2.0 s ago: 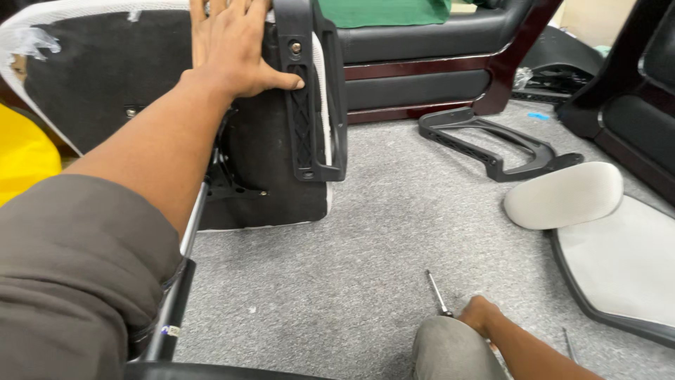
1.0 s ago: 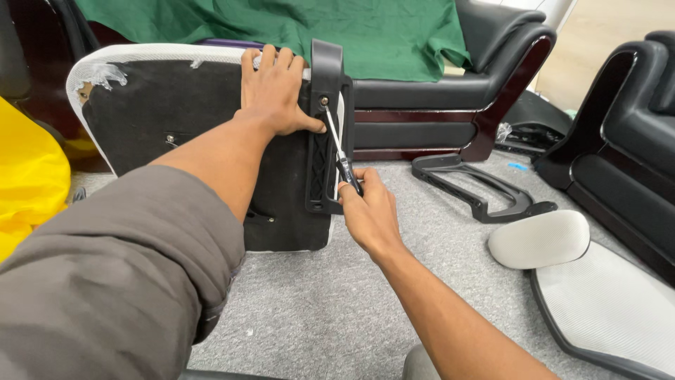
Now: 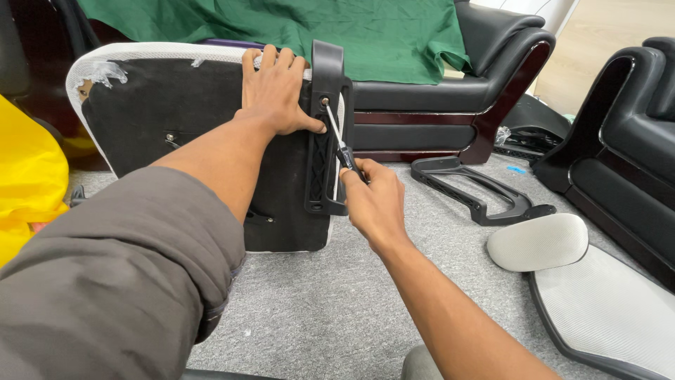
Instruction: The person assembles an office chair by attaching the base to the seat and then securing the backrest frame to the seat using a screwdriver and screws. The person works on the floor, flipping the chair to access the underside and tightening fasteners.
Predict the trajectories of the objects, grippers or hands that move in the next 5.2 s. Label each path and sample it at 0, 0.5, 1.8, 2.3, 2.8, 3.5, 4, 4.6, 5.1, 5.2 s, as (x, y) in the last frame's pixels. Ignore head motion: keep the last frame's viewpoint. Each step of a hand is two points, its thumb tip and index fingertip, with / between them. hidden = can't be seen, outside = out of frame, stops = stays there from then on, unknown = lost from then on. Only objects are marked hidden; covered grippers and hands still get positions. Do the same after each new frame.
black-handled screwdriver: (344, 153) (340, 145) (335, 147) (339, 144) (338, 146) (339, 152) (338, 152) stops
right hand: (345, 170)/(342, 170) (339, 142)/(341, 149) (346, 146)/(329, 153) (351, 150)/(339, 152) (347, 151)/(332, 153) (343, 149)/(335, 156) (353, 146)/(337, 156) (336, 138)/(325, 144) (331, 146)/(318, 140) (331, 137)/(326, 144)

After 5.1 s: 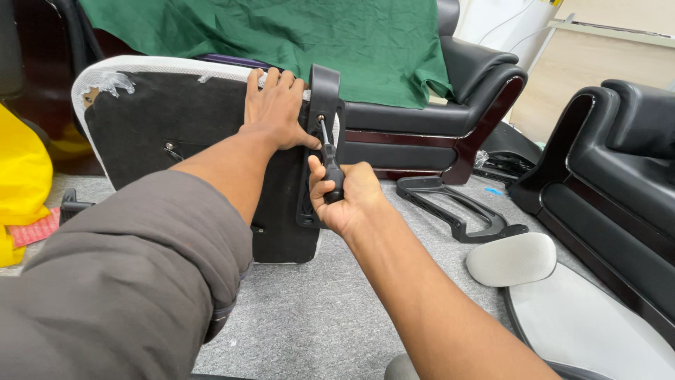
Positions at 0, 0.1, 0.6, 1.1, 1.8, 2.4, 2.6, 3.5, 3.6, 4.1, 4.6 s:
black-handled screwdriver: (330, 161) (331, 163) (335, 159) (327, 158) (326, 164) (325, 168) (317, 169) (334, 156) (328, 156) (328, 155) (323, 160)
right hand: (329, 160)/(316, 154) (329, 152)/(323, 158) (335, 146)/(328, 155) (330, 152)/(316, 152) (325, 147)/(319, 156) (322, 153)/(319, 160) (318, 167)/(318, 175) (331, 156)/(321, 149) (330, 153)/(317, 152) (329, 162)/(338, 167) (315, 158)/(316, 164)

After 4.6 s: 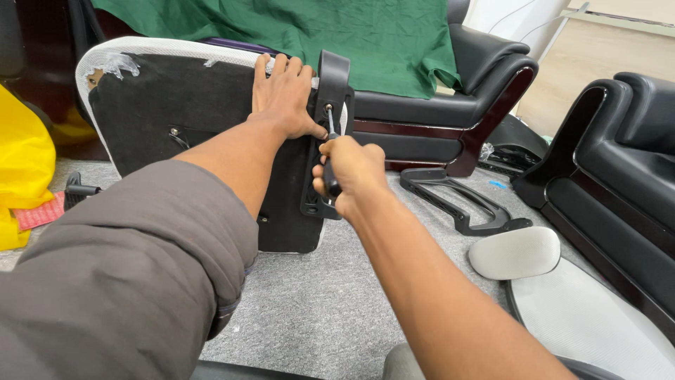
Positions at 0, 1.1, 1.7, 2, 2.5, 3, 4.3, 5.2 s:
black-handled screwdriver: (332, 146) (327, 149) (331, 149) (324, 158) (385, 157) (369, 150) (358, 209) (365, 215)
black plastic armrest: (328, 133) (329, 132) (331, 126) (332, 129) (331, 139) (335, 140) (339, 139) (342, 140)
left hand: (323, 138)/(305, 77) (323, 137)/(306, 77) (326, 137)/(308, 78) (322, 133)/(310, 78) (327, 139)/(312, 72) (317, 149)/(320, 73) (319, 146)/(318, 75) (324, 153)/(322, 71)
right hand: (324, 144)/(324, 150) (323, 150)/(319, 157) (336, 133)/(322, 138) (324, 140)/(313, 149) (358, 156)/(365, 166) (345, 159)/(351, 152) (345, 205)/(342, 209) (349, 203)/(347, 209)

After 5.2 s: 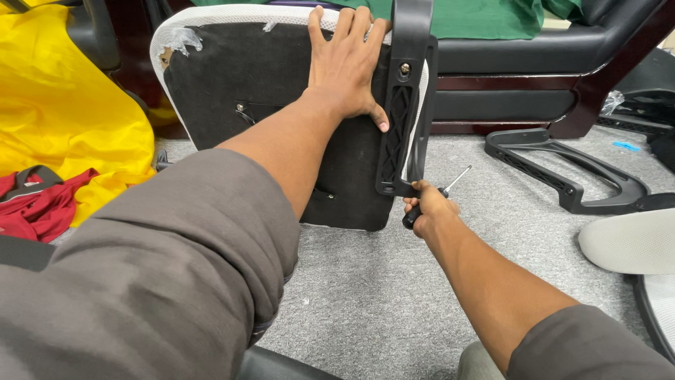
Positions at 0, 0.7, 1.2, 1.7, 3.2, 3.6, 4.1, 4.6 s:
black-handled screwdriver: (436, 196) (439, 198) (515, 269) (599, 342) (577, 348) (497, 257) (433, 196) (422, 196)
left hand: (385, 127)/(380, 25) (387, 129)/(380, 26) (382, 129)/(377, 16) (394, 149)/(348, 117) (466, 297)/(456, 282) (389, 196)/(373, 184) (377, 178)/(373, 170) (382, 182)/(371, 169)
right hand: (416, 183)/(414, 190) (417, 187)/(416, 196) (496, 269)/(493, 271) (575, 344)/(571, 344) (552, 347)/(555, 351) (466, 259)/(471, 256) (408, 200)/(409, 197) (401, 204)/(402, 203)

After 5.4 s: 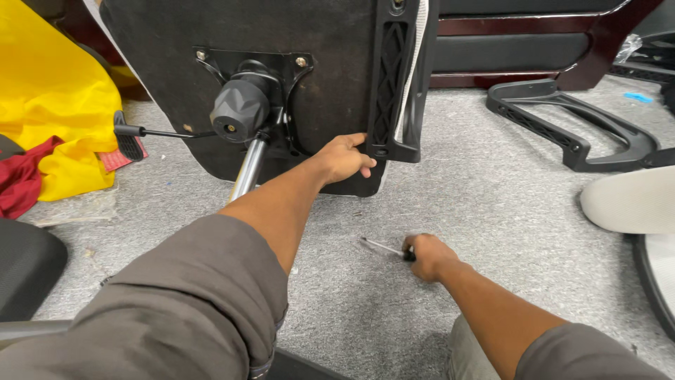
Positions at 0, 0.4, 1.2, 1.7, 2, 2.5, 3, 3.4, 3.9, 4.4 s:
metal screw: hidden hidden hidden hidden (370, 145) (367, 141) (359, 136) (364, 136) (358, 137) (364, 138)
left hand: (370, 160)/(368, 137) (372, 152)/(369, 134) (371, 150)/(368, 133) (375, 150)/(372, 134) (373, 147)/(371, 137) (372, 146)/(370, 135) (372, 146)/(372, 134) (375, 146)/(374, 134) (377, 145)/(373, 133) (381, 148)/(373, 133)
right hand: (417, 266)/(406, 255) (398, 247)/(385, 228) (375, 237)/(357, 216) (387, 199)/(384, 196) (382, 163)/(384, 155) (381, 153)/(382, 151) (384, 148)/(397, 145) (381, 150)/(399, 136) (380, 148)/(396, 136) (378, 154)/(397, 135)

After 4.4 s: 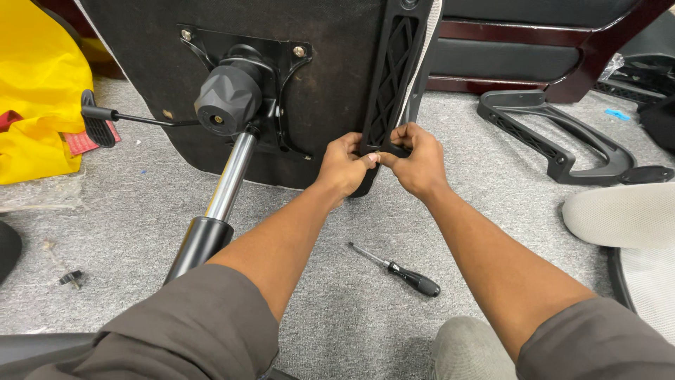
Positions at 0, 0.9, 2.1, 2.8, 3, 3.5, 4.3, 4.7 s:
black-handled screwdriver: (394, 268) (398, 272) (420, 107) (447, 59) (439, 45) (431, 30) outside (454, 43)
black plastic armrest: (401, 74) (402, 82) (398, 56) (403, 34) (400, 37) (395, 27) (400, 27) (397, 33)
metal screw: (378, 155) (384, 184) stops
metal screw: outside outside outside (399, 3) (399, 7) outside (399, 4) outside
left hand: (377, 155)/(369, 138) (376, 147)/(364, 129) (409, 25)/(366, 51) (435, 43)/(378, 53) (418, 52)/(369, 51) (400, 49)/(374, 57) (408, 53)/(368, 44) (395, 71)/(369, 84)
right hand: (373, 161)/(394, 143) (408, 295)/(409, 279) (404, 137)/(393, 137) (437, 63)/(414, 65) (406, 68)/(400, 75) (434, 20)/(411, 30) (365, 94)/(398, 79) (434, 32)/(410, 41)

